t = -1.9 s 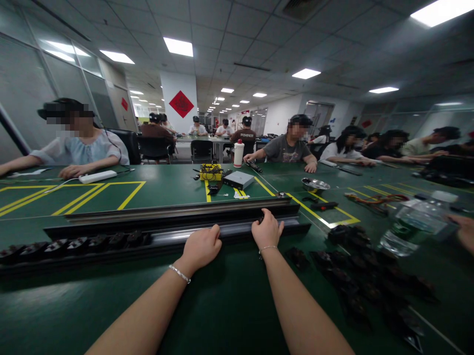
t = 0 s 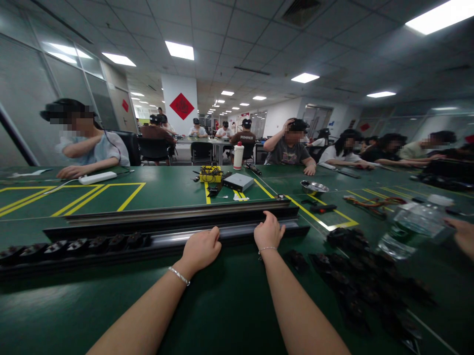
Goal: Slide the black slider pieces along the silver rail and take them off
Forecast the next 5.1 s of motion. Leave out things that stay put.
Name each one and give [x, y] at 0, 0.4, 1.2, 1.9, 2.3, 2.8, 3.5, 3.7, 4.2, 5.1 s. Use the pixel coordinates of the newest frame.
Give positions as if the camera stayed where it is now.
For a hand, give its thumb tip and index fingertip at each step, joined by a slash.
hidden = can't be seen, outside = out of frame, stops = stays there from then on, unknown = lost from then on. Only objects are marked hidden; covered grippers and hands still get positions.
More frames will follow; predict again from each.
black slider piece: [264, 219] [265, 218] [268, 218] [269, 219] [270, 222] [270, 222] [269, 221] [272, 221] [276, 220] [284, 219]
right hand: [265, 225]/[264, 213] [266, 225]/[266, 213] [268, 225]/[268, 213] [268, 224]/[270, 214] [266, 225]/[272, 221] [265, 225]/[270, 219] [266, 225]/[271, 216] [270, 227]/[272, 216] [275, 226]/[277, 215] [281, 225]/[288, 216]

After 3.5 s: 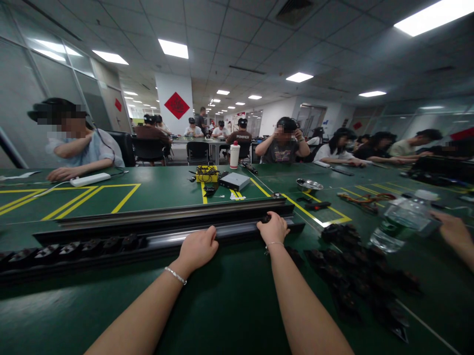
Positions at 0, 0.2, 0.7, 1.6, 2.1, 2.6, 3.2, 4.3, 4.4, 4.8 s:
black slider piece: [265, 219] [268, 219] [272, 218] [280, 217] [286, 217] [290, 217] [292, 218] [295, 217] stops
right hand: [263, 224]/[267, 214] [266, 225]/[269, 214] [271, 224]/[273, 213] [277, 223]/[284, 214] [280, 222]/[292, 215] [283, 221]/[299, 215] [286, 221]/[299, 215] [291, 221]/[299, 214] stops

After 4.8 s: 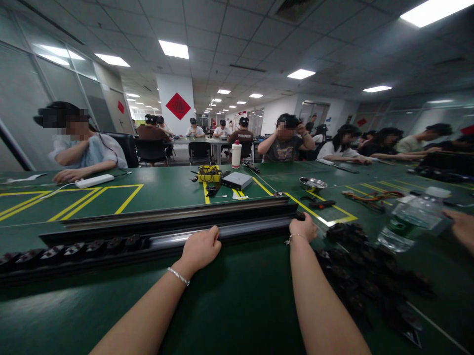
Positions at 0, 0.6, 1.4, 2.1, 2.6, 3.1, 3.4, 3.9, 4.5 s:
black slider piece: [300, 217] [303, 216] [305, 216] [319, 217] [309, 212] [296, 243] hidden hidden hidden
left hand: [215, 241]/[216, 241] [215, 240]/[215, 241] [215, 241]/[215, 241] [215, 241]/[215, 241] [216, 241]/[216, 241] [215, 241]/[217, 238] [210, 244]/[214, 237] [151, 251]/[144, 234] [157, 252]/[152, 238]
right hand: [296, 220]/[302, 214] [300, 221]/[307, 216] [302, 220]/[309, 215] [311, 221]/[323, 218] [305, 214]/[316, 210] [298, 249]/[299, 243] [301, 254]/[301, 249] [236, 224]/[235, 212] [225, 231]/[222, 224]

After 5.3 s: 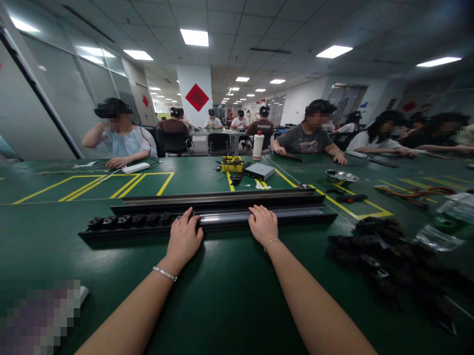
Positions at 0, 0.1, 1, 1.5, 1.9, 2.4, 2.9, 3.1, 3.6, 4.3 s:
black slider piece: [193, 217] [193, 217] [195, 215] [198, 216] [199, 214] [205, 213] [211, 213] [214, 213] [222, 213] [232, 212]
left hand: [199, 228]/[198, 218] [200, 229]/[199, 218] [184, 222]/[185, 215] [187, 223]/[189, 218] [187, 223]/[191, 227] stops
right hand: [253, 215]/[248, 209] [250, 215]/[247, 209] [191, 220]/[199, 209] [197, 218]/[199, 213] [195, 217]/[200, 214] [203, 217]/[208, 214] [209, 216]/[217, 211] [211, 217]/[217, 211] [219, 216]/[228, 208] [228, 216]/[235, 210]

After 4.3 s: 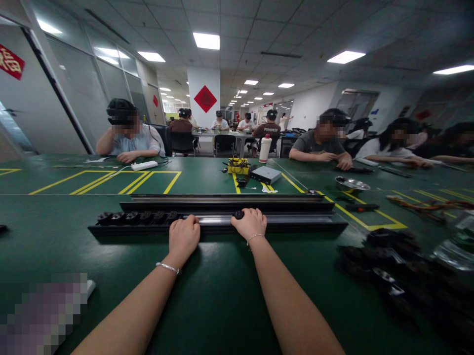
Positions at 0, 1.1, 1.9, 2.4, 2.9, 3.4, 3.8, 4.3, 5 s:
black slider piece: [239, 214] [248, 214] [252, 214] [260, 214] [266, 214] [268, 214] [268, 213] [273, 214] [276, 213]
left hand: [195, 223]/[198, 225] [200, 222]/[200, 213] stops
right hand: [235, 217]/[242, 212] [245, 217]/[245, 211] [250, 216]/[252, 211] [256, 216]/[260, 209] [264, 216]/[265, 207] [265, 215]/[268, 209] [266, 215]/[269, 209] [270, 215]/[272, 207] [273, 215]/[276, 209]

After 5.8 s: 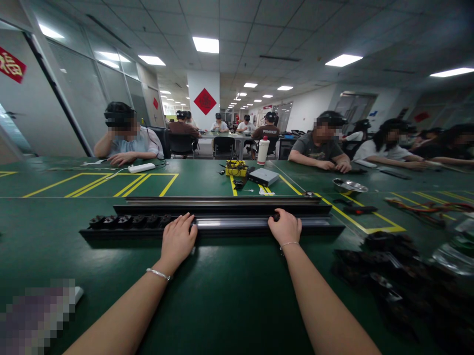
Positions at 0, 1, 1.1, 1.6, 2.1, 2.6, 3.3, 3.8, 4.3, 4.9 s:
black slider piece: [276, 216] [281, 216] [281, 216] [284, 216] [285, 217] [291, 217] [298, 217] [302, 217] [303, 217] [306, 217]
right hand: [274, 218]/[275, 212] [278, 218]/[279, 208] [278, 218]/[279, 208] [281, 218]/[284, 209] [282, 218]/[285, 210] [287, 218]/[289, 210] [294, 218]/[295, 212] [296, 217]/[298, 213] [298, 217]/[301, 213] [300, 218]/[303, 213]

